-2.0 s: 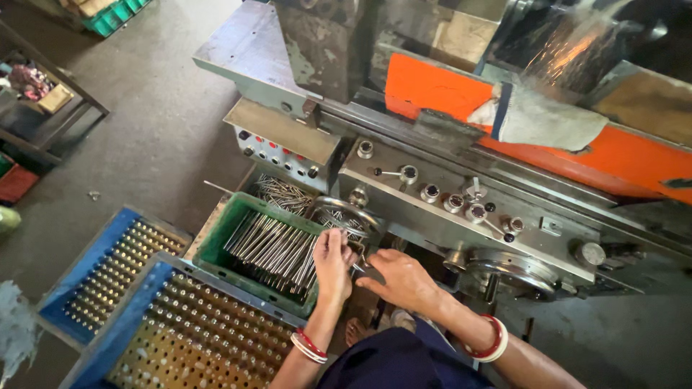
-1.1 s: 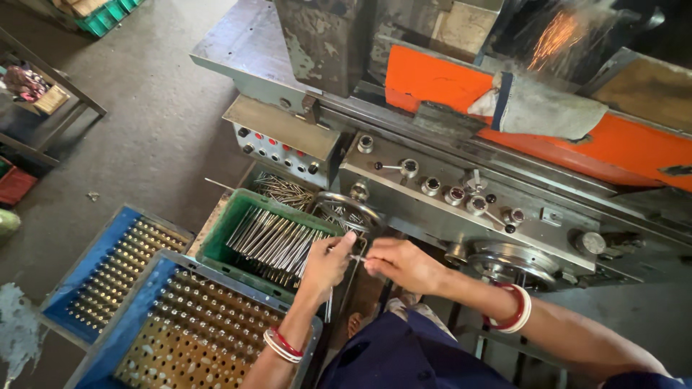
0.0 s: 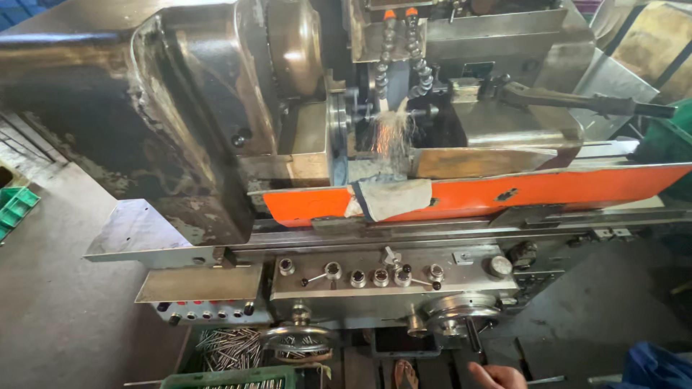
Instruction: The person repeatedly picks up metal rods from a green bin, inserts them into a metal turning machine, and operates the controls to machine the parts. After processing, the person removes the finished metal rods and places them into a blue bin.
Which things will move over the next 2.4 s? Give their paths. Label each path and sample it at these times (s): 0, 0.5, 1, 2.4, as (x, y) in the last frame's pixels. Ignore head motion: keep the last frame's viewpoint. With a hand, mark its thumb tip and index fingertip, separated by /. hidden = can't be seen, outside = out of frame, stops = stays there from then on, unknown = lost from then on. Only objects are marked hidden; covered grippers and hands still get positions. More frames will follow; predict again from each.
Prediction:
steel rod: hidden hidden outside (390, 178)
long tailstock lever: (584, 102) (584, 102) (584, 102) (559, 108)
left hand: (271, 351)/(273, 354) (265, 361)/(269, 364) (243, 365)/(248, 366) (404, 153)/(404, 154)
right hand: (470, 364)/(491, 384) (445, 378)/(462, 382) (452, 374)/(461, 366) (612, 93)/(610, 122)

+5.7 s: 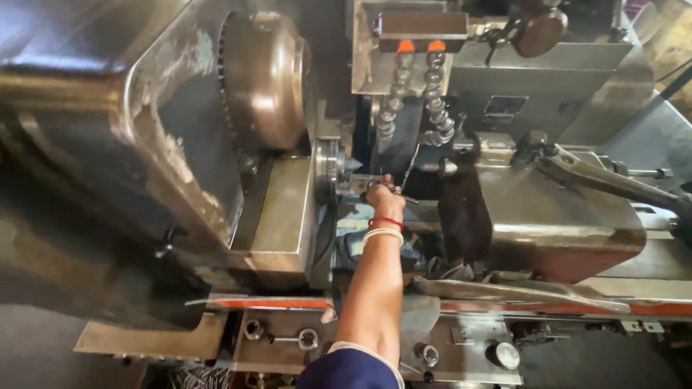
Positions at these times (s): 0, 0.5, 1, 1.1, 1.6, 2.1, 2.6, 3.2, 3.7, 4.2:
steel rod: (398, 194) (399, 184) (399, 172) (397, 165) stops
steel rod: (376, 184) (384, 186) (387, 181) (385, 176) (392, 185) (172, 344) outside outside outside outside
small control lever with black knob: (287, 339) (287, 339) (287, 339) (287, 339) (287, 339) (305, 349) (295, 336) stops
small metal drive clamp: hidden (375, 174) (373, 172) (372, 165) (367, 162) (367, 162) (367, 162) hidden hidden hidden
small metal drive clamp: (361, 186) (361, 185) (362, 188) (360, 184) (364, 184) (181, 327) outside outside outside hidden
left hand: (377, 183)/(382, 178) (379, 173)/(377, 173) (376, 169)/(376, 168) (375, 168)/(375, 167) (389, 166)/(387, 160) (207, 315)/(199, 311) outside outside outside outside

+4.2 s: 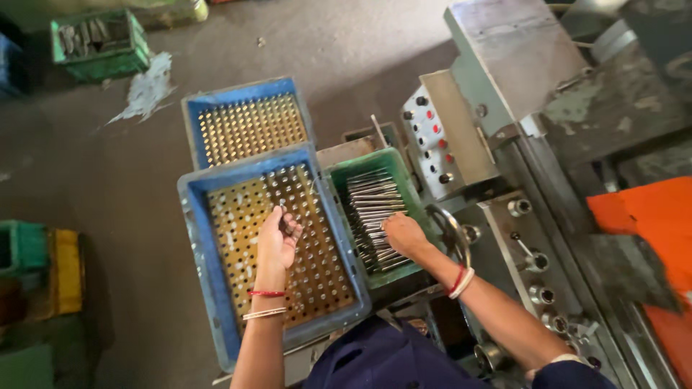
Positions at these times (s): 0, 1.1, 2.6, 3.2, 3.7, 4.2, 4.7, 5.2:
steel rod: (383, 224) (350, 231) (477, 297) (496, 312) (416, 228) (608, 267) outside outside
small metal drive clamp: hidden (352, 256) (486, 293) (512, 312) (576, 281) (646, 245) outside hidden
left hand: (274, 207)/(281, 211) (341, 226)/(353, 231) (517, 300)/(496, 302) (537, 305)/(512, 317) (428, 199)/(428, 214) (675, 228)/(676, 232) outside outside
right hand: (384, 235)/(385, 230) (346, 256)/(344, 246) (515, 354)/(519, 348) (502, 340)/(506, 378) outside outside outside outside

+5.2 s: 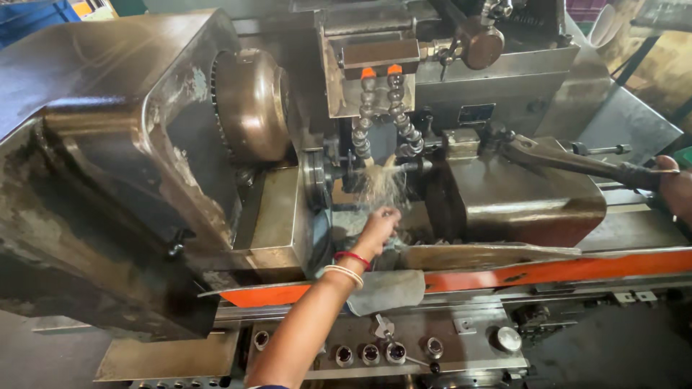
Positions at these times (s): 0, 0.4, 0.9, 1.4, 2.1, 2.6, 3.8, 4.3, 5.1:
steel rod: (383, 169) (383, 169) (383, 169) (383, 169) (376, 169) (372, 169) (373, 186) (362, 192) (372, 180)
steel rod: (384, 232) (386, 236) (376, 228) (393, 212) (388, 197) (386, 199) (391, 194) (384, 199) (379, 172)
long tailstock lever: (584, 164) (580, 164) (577, 166) (575, 164) (572, 162) (568, 162) (567, 166) (570, 168) (575, 172)
small metal drive clamp: hidden hidden hidden (349, 172) (349, 172) (349, 172) (352, 186) (348, 195) (352, 190)
small metal hex key: hidden hidden hidden (657, 176) (655, 180) (650, 179) (645, 191) (645, 197) (645, 205)
left hand: (398, 214)/(398, 215) (402, 224)/(402, 225) (389, 206)/(385, 204) (371, 174)/(375, 179) (363, 167)/(368, 171) (361, 168)/(368, 170) (359, 179)/(365, 176) (363, 185)/(364, 184) (358, 175)/(361, 175)
right hand: (664, 163)/(665, 177) (655, 157)/(655, 177) (649, 155)/(651, 191) (651, 159)/(657, 188) (650, 162)/(656, 196) (644, 164)/(632, 189) (639, 179)/(642, 200) unknown

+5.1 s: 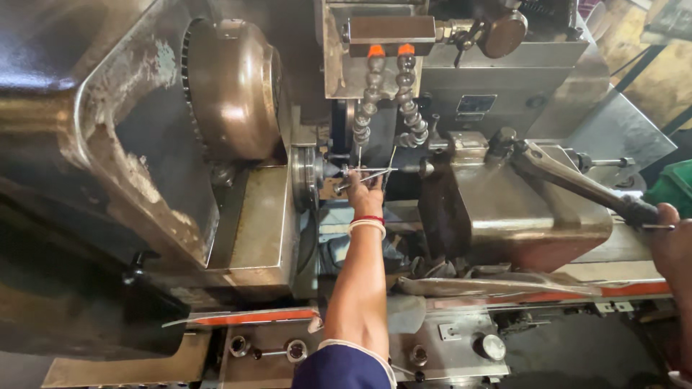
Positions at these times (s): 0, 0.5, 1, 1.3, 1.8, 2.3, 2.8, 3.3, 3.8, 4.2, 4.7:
steel rod: (365, 179) (368, 188) (172, 359) outside outside outside outside outside hidden hidden hidden
small control lever with black knob: (275, 352) (275, 352) (290, 346) (266, 365) (275, 353) stops
small metal drive clamp: (342, 188) (339, 192) (168, 361) outside outside outside outside outside outside outside outside
small metal hex key: (657, 227) hidden hidden hidden outside outside outside hidden hidden hidden hidden
left hand: (349, 172)/(352, 171) (357, 175)/(354, 171) (204, 348)/(187, 342) outside outside outside outside outside outside outside outside
right hand: (660, 215)/(665, 236) (573, 269)/(583, 259) (273, 382)/(258, 347) outside outside outside outside outside outside outside outside

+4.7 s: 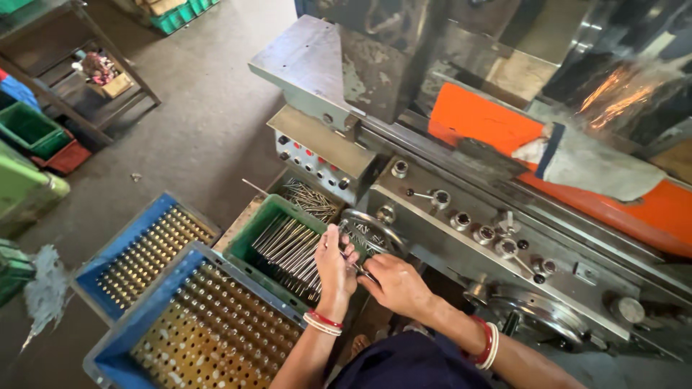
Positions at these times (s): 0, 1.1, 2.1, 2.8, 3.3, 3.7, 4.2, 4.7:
steel rod: (355, 265) (336, 295) (303, 255) (535, 125) (609, 136) (611, 146) (604, 139) (599, 152)
small metal drive clamp: (365, 272) (346, 256) (303, 248) (548, 82) (647, 84) hidden hidden hidden
small metal hex key: hidden (370, 260) hidden hidden outside outside outside outside
left hand: (331, 227)/(339, 233) (353, 242)/(354, 260) (295, 236)/(305, 236) (566, 58)/(569, 63) (658, 89)/(652, 90) (640, 141)/(635, 141) (646, 124)/(641, 124) (632, 101)/(629, 105)
right hand: (361, 279)/(370, 270) (379, 278)/(379, 267) (460, 285)/(476, 303) outside outside outside outside outside

